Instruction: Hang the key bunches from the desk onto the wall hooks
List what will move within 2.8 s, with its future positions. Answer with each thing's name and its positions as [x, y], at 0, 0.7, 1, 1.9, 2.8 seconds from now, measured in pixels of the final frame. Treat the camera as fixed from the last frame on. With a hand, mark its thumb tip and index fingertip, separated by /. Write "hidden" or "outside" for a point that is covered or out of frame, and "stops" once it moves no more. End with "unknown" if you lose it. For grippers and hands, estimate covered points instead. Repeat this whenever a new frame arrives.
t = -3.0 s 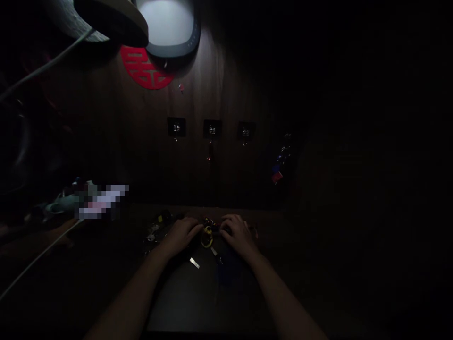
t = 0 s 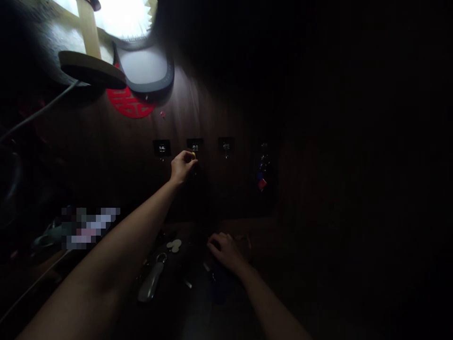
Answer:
key with yellow cord loop: [195, 155] [192, 171] stops
dark keychain with shiny beads: [204, 236] [204, 236] [204, 236] [211, 233] [229, 229]
left hand: [197, 161]/[195, 158] [195, 181]/[191, 177] [192, 198]/[192, 197] [194, 245]/[201, 233] unknown
right hand: [210, 244]/[207, 246] [209, 246]/[207, 247] [209, 246]/[207, 248] [218, 237]/[216, 238] [232, 236]/[231, 236]

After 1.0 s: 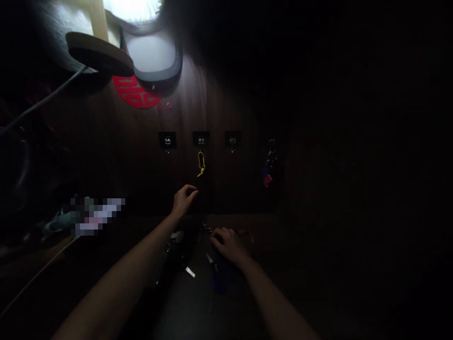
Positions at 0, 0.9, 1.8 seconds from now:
dark keychain with shiny beads: [208, 229] [214, 226] [232, 223]
left hand: [197, 191]/[197, 190] [198, 236]/[205, 225] unknown
right hand: [213, 238]/[210, 240] [221, 230]/[220, 231] [235, 230]/[234, 230]

